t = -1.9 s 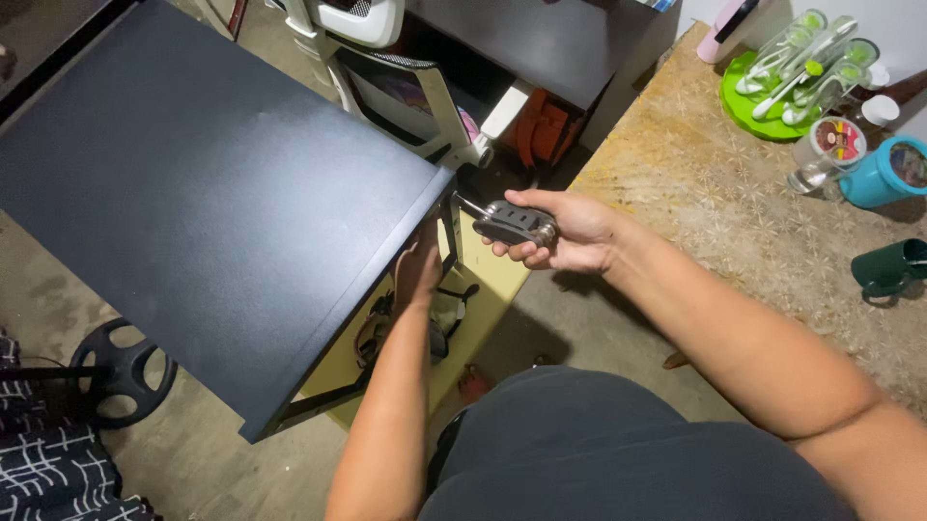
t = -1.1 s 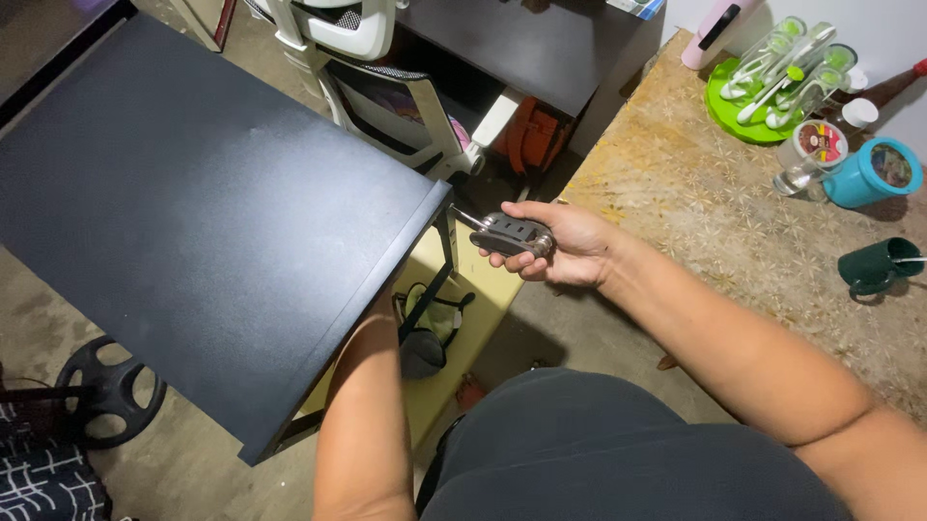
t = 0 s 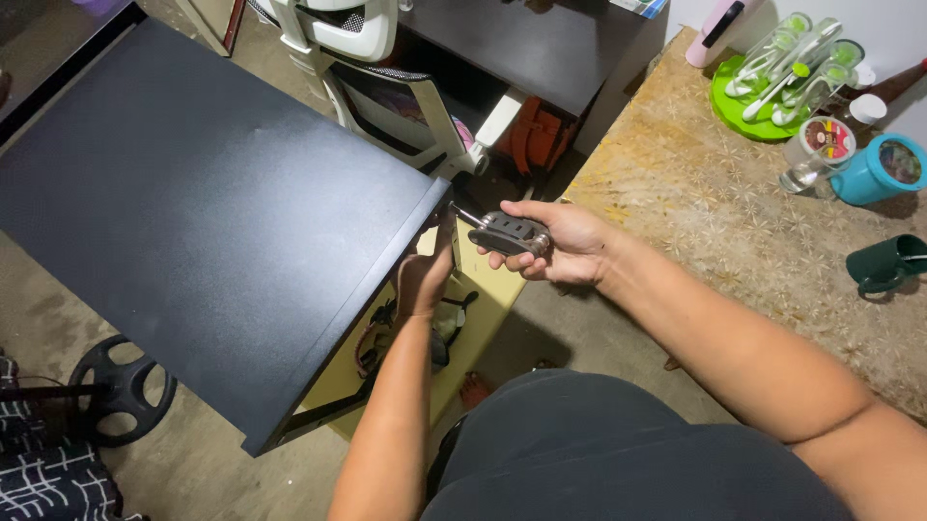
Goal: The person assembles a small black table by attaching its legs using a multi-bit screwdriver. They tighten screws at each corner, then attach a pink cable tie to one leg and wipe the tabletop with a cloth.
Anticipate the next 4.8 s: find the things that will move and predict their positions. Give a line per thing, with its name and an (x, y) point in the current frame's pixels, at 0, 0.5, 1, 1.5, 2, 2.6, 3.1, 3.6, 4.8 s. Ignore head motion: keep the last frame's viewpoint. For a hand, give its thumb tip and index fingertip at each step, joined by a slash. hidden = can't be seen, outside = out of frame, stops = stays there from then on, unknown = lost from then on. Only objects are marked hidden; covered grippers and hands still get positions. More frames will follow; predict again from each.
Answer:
left hand: (435, 251)/(448, 209) (459, 235)/(452, 225) (454, 237)/(448, 203) (456, 218)/(451, 221) (453, 222)/(448, 256) (452, 225)/(452, 265) (460, 237)/(449, 218) (455, 239)/(446, 208) (446, 220)/(446, 252)
right hand: (507, 200)/(486, 233) (493, 268)/(504, 209) (499, 226)/(494, 218) (495, 222)/(492, 230) (482, 242)/(504, 242) (485, 218)/(490, 239) (491, 241)/(495, 228) (485, 238)/(489, 239) (495, 208)/(495, 225)

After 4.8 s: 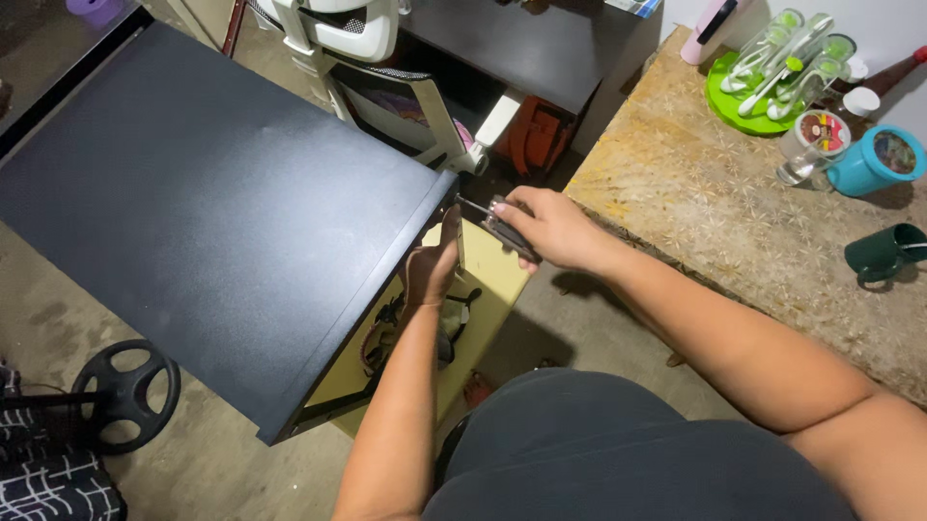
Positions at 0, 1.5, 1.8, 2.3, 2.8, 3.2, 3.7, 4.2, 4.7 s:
folding multi-bit screwdriver: (511, 233) (507, 232) (506, 241) (520, 241) (517, 251) (466, 353) outside (59, 469) (44, 310)
left hand: (452, 222)/(451, 254) (456, 236)/(452, 206) (455, 237)/(450, 210) (456, 231)/(446, 219) (434, 200)/(424, 204) (408, 270)/(416, 290) outside/(195, 509) (54, 429)/(111, 403) (32, 289)/(72, 274)
right hand: (502, 209)/(501, 226) (507, 204)/(483, 229) (503, 216)/(477, 228) (487, 242)/(495, 241) (484, 233)/(490, 236) (440, 332)/(438, 336) outside (45, 426)/(36, 440) (22, 289)/(26, 285)

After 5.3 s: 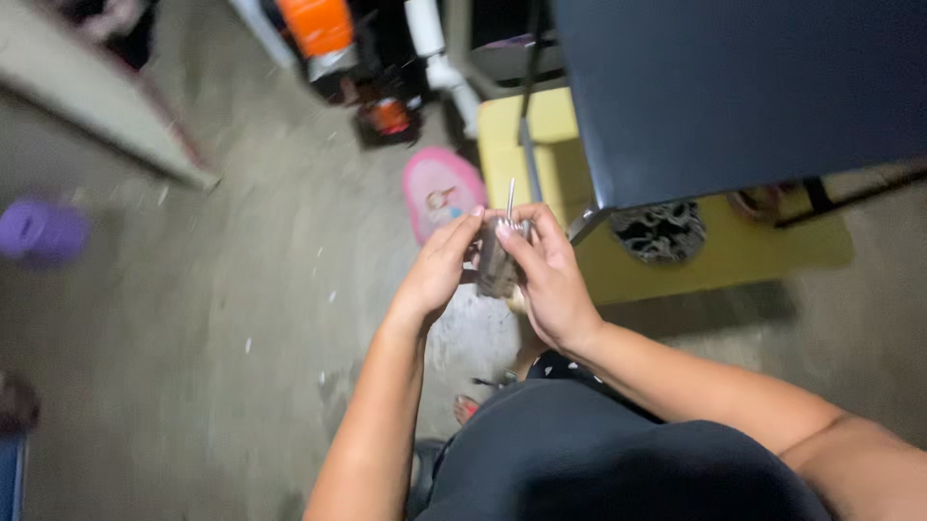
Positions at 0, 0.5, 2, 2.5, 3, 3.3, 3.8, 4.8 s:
folding multi-bit screwdriver: (500, 258) (595, 218) (613, 234) (590, 217) (458, 200) (438, 163) (440, 165) (450, 181)
left hand: (475, 216)/(504, 223) (533, 202)/(554, 180) (564, 168)/(531, 206) (539, 158)/(550, 179) (548, 148)/(576, 150) (546, 151)/(564, 165) (541, 142)/(564, 152) (542, 150)/(566, 159)
right hand: (508, 234)/(505, 228) (595, 173)/(609, 186) (614, 192)/(620, 206) (604, 179)/(614, 186) (467, 182)/(493, 194) (438, 152)/(465, 151) (441, 152)/(466, 154) (478, 189)/(483, 171)

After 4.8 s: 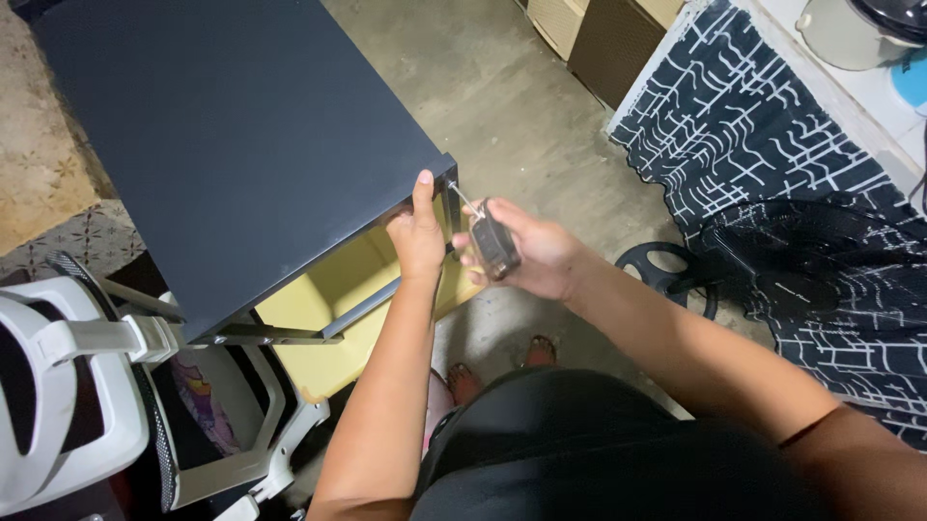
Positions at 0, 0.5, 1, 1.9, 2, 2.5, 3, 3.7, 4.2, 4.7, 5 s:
folding multi-bit screwdriver: (492, 242) (497, 232) (498, 238) (497, 224) (503, 224) (502, 227) (499, 223) (500, 231) stops
left hand: (424, 177)/(412, 169) (424, 179)/(418, 174) (444, 198)/(424, 178) (431, 172)/(438, 171) (430, 166)/(438, 173) (435, 181)/(438, 171) (437, 182)/(436, 171) (436, 180)/(439, 164) (437, 181)/(440, 168) (441, 194)/(427, 177) (428, 170)/(419, 160)
right hand: (497, 202)/(471, 214) (495, 200)/(461, 227) (490, 198)/(470, 226) (481, 234)/(490, 193) (487, 235)/(497, 192) (518, 200)/(494, 209) (473, 238)/(495, 198) (504, 197)/(481, 213) (468, 243)/(480, 217) (477, 243)/(491, 210) (475, 243)/(488, 211)

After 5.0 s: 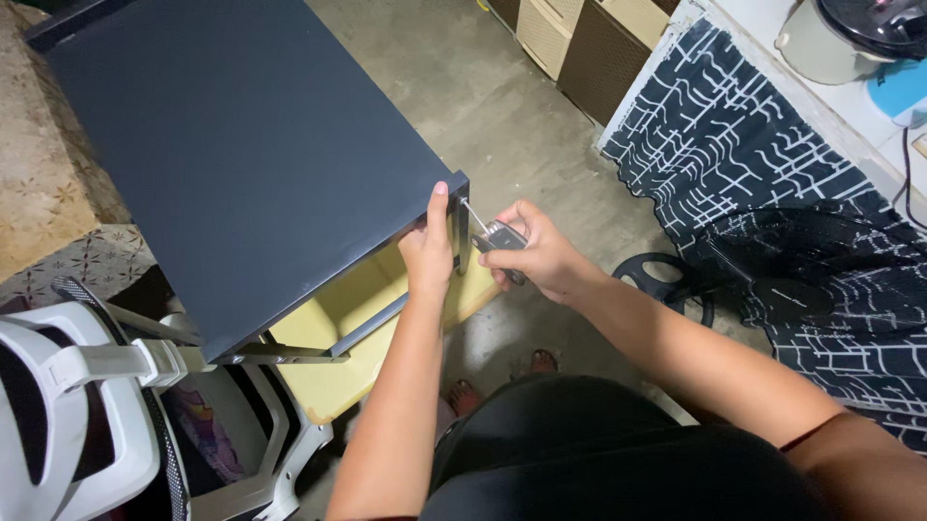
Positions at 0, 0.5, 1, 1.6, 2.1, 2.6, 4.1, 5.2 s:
left hand: (438, 189)/(428, 180) (438, 189)/(424, 183) (446, 214)/(439, 208) (439, 201)/(442, 191) (447, 205)/(443, 198) (452, 212)/(431, 196) stops
right hand: (486, 259)/(497, 227) (489, 230)/(481, 247) (487, 243)/(490, 240) (487, 247)/(489, 240) (485, 248)/(488, 240) (485, 250)/(487, 244) (472, 245)/(495, 236) (484, 267)/(498, 237)

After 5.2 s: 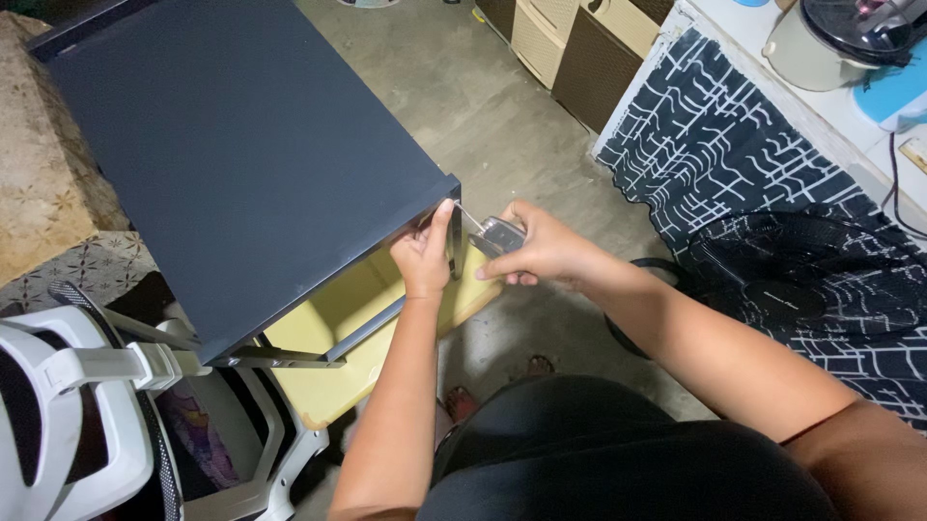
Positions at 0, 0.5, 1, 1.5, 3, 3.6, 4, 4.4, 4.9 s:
folding multi-bit screwdriver: (501, 242) (507, 244) (501, 251) (499, 250) (389, 381) (216, 482) (193, 415) (255, 444) (232, 446)
left hand: (446, 210)/(433, 197) (448, 212)/(434, 199) (448, 211)/(431, 196) (447, 211)/(434, 199) (197, 393)/(175, 362) (158, 365)/(203, 350) (179, 351)/(201, 361) (183, 351)/(201, 368) (186, 342)/(204, 367)
right hand: (484, 266)/(497, 238) (508, 224)/(485, 239) (491, 234)/(479, 250) (497, 209)/(476, 243) (378, 418)/(376, 389) (201, 499)/(198, 463) (180, 443)/(151, 385) (245, 469)/(240, 403) (222, 463)/(232, 421)

